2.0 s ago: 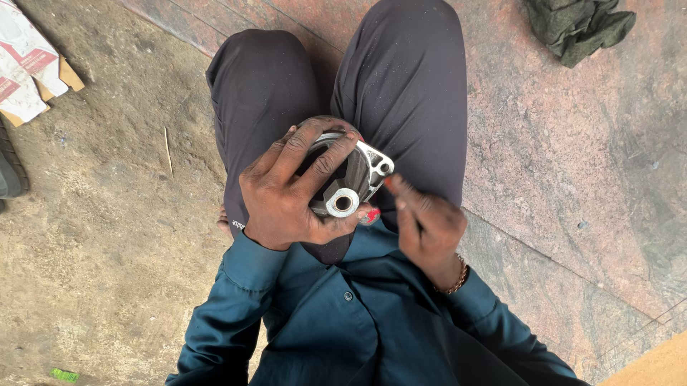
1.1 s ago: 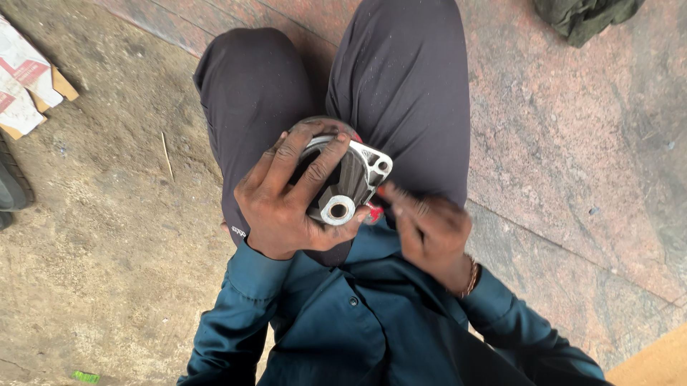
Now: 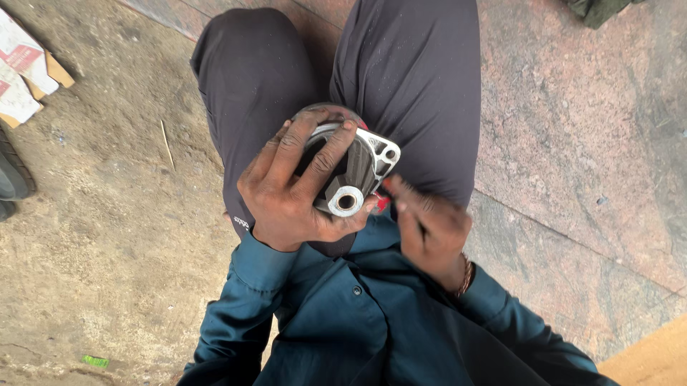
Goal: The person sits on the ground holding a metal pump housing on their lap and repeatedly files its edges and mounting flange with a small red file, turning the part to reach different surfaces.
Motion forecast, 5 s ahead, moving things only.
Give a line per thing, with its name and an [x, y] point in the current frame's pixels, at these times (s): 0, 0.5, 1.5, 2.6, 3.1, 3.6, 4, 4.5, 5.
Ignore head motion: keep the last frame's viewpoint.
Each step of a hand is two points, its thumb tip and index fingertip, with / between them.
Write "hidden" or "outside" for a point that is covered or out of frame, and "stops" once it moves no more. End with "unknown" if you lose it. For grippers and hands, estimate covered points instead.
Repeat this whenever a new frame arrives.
small red file: [388, 186] [388, 186] [399, 180] [407, 168] [403, 169] [396, 183] [398, 179] [391, 183] [383, 188]
right hand: [405, 199]/[398, 179] [406, 198]/[400, 178] [411, 191]/[408, 172] [420, 178]/[417, 159] [420, 177]/[414, 158] [409, 187]/[403, 171] [417, 186]/[406, 168] [402, 196]/[394, 181] [397, 197]/[390, 179]

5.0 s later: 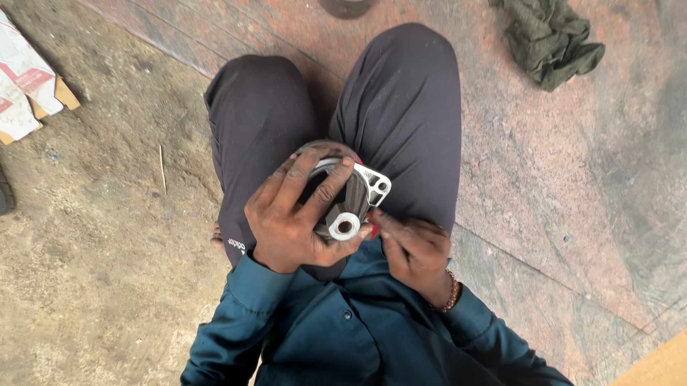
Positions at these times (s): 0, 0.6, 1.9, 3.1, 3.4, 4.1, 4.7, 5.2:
silver and red metal pump housing: [348, 194] [330, 186] [340, 189] [340, 185] [339, 183] [352, 179] [366, 193] [370, 191]
small red file: [372, 218] [398, 191] [379, 192] [378, 189] [388, 186] [395, 185] [432, 224] [427, 224]
left hand: [375, 222]/[350, 159] [363, 206]/[303, 138] [382, 221]/[320, 150] [382, 214]/[322, 148] [379, 210]/[321, 145] [376, 231]/[353, 140] [375, 253]/[380, 157] [380, 246]/[379, 159]
right hand: [385, 227]/[379, 209] [408, 202]/[410, 180] [388, 207]/[386, 184] [388, 202]/[384, 183] [396, 198]/[395, 175] [411, 194]/[400, 174] [405, 212]/[402, 195] [405, 210]/[399, 195]

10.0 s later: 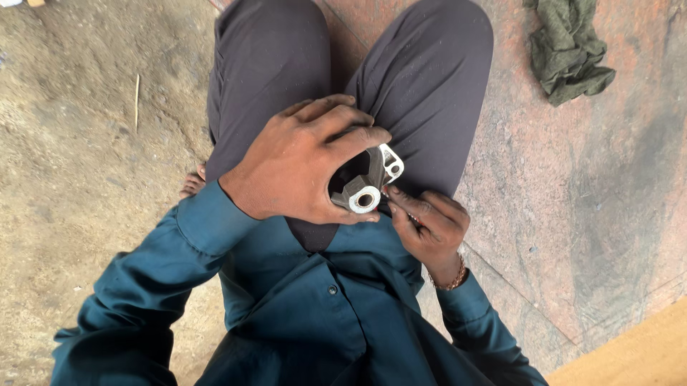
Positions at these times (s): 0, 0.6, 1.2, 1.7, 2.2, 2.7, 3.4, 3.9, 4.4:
small red file: [413, 219] [409, 215] [414, 220] [415, 219] [413, 217] [415, 214] [414, 213] [411, 211] [388, 200]
right hand: [393, 195]/[393, 183] [391, 196]/[393, 183] [393, 197]/[396, 183] [396, 195]/[395, 183] [393, 196]/[394, 184] [397, 195]/[398, 183] [398, 195]/[395, 180] [396, 197]/[395, 183] [403, 212]/[389, 185]

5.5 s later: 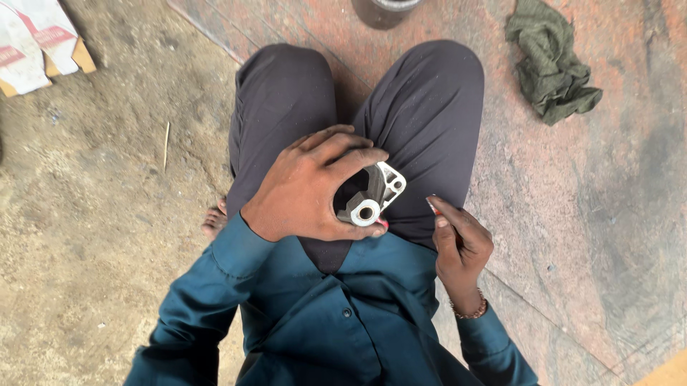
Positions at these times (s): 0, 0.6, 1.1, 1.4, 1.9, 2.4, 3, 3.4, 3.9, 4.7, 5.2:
silver and red metal pump housing: [368, 190] [359, 248] [366, 192] [363, 197] [381, 201] stops
small red file: [433, 206] [445, 209] [423, 219] [418, 205] [424, 213] [436, 229] [445, 241] [445, 240] [442, 227] [456, 231] [455, 229]
left hand: [382, 232]/[384, 155] [380, 296]/[349, 185] [402, 224]/[347, 153] [391, 249]/[349, 150] [408, 250]/[384, 151] [407, 243]/[387, 149] [408, 240]/[388, 148] [407, 239]/[386, 149] [407, 233]/[384, 143] [410, 234]/[385, 144] [414, 239]/[383, 144]
right hand: [441, 217]/[436, 198] [437, 209]/[448, 191] [408, 212]/[419, 191] [403, 199]/[408, 177] [411, 212]/[422, 191] [421, 209]/[427, 190] [427, 213]/[434, 194] [427, 209]/[432, 189] [426, 204]/[430, 185] [437, 204]/[440, 183] [436, 205]/[441, 185]

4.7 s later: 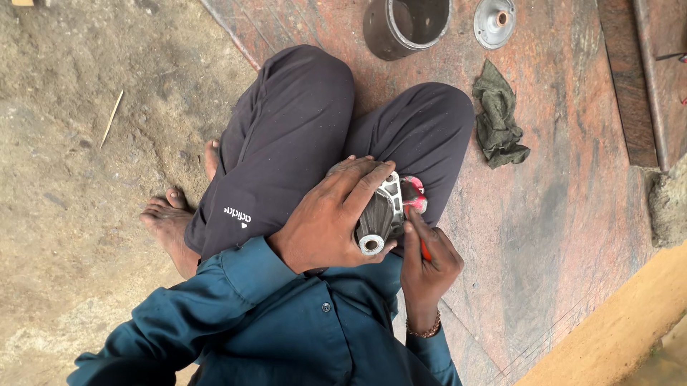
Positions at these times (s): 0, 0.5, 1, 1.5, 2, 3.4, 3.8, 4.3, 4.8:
small red file: [424, 247] [422, 245] [421, 247] [418, 241] [421, 235] [424, 236] [423, 237] [421, 220] [423, 244]
left hand: [392, 246]/[388, 161] [395, 250]/[388, 162] [394, 251]/[388, 164] [397, 267]/[389, 164] [396, 265]/[388, 162] [396, 274]/[388, 162] [396, 266]/[387, 164] stops
right hand: [409, 221]/[415, 204] [408, 222]/[415, 206] [403, 216]/[412, 198] [402, 217]/[409, 201] [405, 211]/[412, 195] [408, 210]/[415, 193] [408, 207]/[413, 189] [404, 202]/[410, 185] [406, 218]/[411, 201]

